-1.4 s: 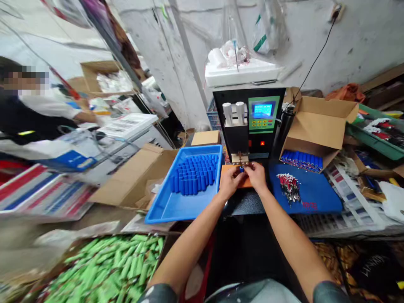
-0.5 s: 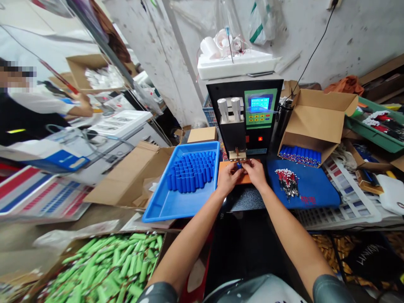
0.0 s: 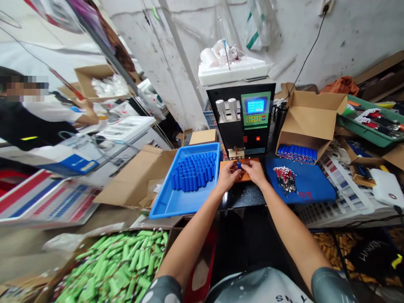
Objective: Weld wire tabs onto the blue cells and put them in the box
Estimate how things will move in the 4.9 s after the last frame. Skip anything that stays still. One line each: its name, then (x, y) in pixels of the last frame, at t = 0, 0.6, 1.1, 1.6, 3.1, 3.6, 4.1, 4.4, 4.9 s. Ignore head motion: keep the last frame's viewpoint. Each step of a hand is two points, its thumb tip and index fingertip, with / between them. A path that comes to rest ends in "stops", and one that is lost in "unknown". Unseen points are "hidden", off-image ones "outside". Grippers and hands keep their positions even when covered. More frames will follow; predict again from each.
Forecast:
left hand: (241, 170)/(241, 165) (242, 176)/(241, 177) (241, 174)/(241, 176) (240, 174)/(240, 175) (242, 168)/(243, 166) stops

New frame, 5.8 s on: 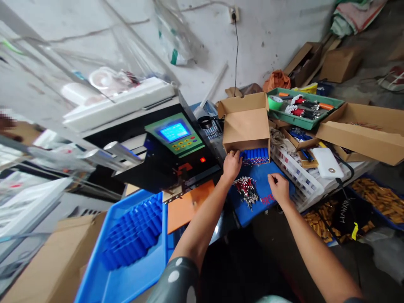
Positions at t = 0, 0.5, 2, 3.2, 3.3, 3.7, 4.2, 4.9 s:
blue cylindrical battery cell: hidden hidden hidden hidden hidden hidden (149, 249) (182, 204)
red and black wire lead with tabs: hidden hidden (246, 175) (182, 238) (185, 235) (191, 237) (199, 233) (206, 219)
left hand: (242, 157)/(242, 152) (242, 160)/(244, 153) (210, 231)/(213, 222) (152, 247)/(158, 240) (145, 243)/(143, 233) (154, 251)/(154, 236) (148, 261)/(145, 262) (185, 203)/(185, 199)
right hand: (269, 175)/(268, 180) (271, 175)/(269, 180) (244, 172)/(251, 177) (179, 237)/(190, 235) (183, 233)/(192, 233) (188, 235)/(197, 234) (195, 230)/(203, 229) (204, 216)/(211, 217)

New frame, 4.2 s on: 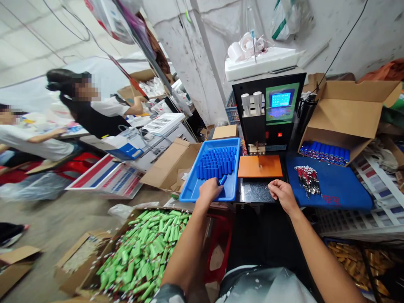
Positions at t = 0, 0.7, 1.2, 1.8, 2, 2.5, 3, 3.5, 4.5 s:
blue cylindrical battery cell: (223, 180) (258, 162) stops
red and black wire lead with tabs: (269, 189) (276, 183) (264, 159) hidden hidden hidden hidden hidden hidden
left hand: (221, 187)/(219, 186) (261, 163)/(260, 160) (261, 164)/(261, 159) (261, 163)/(261, 159) (262, 163)/(261, 159) (261, 163)/(261, 158) (261, 163)/(261, 158) (261, 163)/(261, 159) (260, 171)/(259, 174)
right hand: (268, 185)/(271, 188) (277, 179)/(279, 184) (266, 157)/(267, 160) (263, 156)/(262, 159) (263, 156)/(261, 158) (261, 156)/(260, 158) (261, 156)/(260, 158) (263, 158)/(264, 162) (260, 166)/(263, 169)

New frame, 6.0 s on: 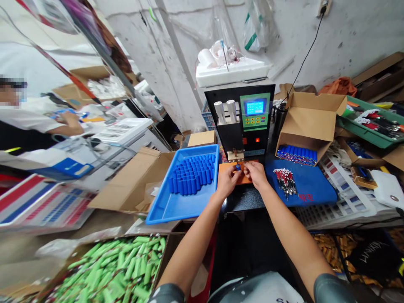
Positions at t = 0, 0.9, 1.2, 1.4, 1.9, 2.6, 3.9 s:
blue cylindrical battery cell: (238, 167) (238, 167) (237, 167) (237, 167) (237, 168) (279, 161) (287, 151)
left hand: (241, 171)/(242, 170) (240, 170)/(241, 169) (240, 171)/(241, 168) (239, 171)/(241, 168) (241, 172)/(241, 170) (282, 160)/(281, 155) (286, 148)/(284, 154)
right hand: (243, 162)/(246, 168) (238, 162)/(240, 167) (239, 162)/(241, 166) (238, 162)/(241, 167) (249, 163)/(251, 169) (315, 178)/(312, 180) (318, 179)/(315, 181)

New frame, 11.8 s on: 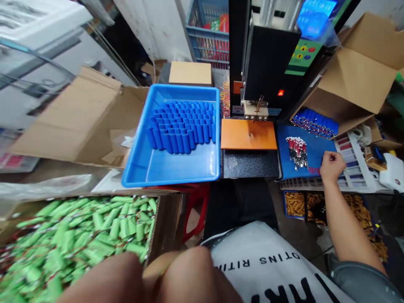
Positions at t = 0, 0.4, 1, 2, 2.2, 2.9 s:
red and black wire lead with tabs: hidden hidden hidden (304, 139) (315, 142) (264, 159)
right hand: (328, 153)/(325, 153) (326, 153)/(324, 154) (310, 142)/(307, 143) (305, 134)/(305, 139) (320, 130)/(318, 136) (268, 148)/(267, 156)

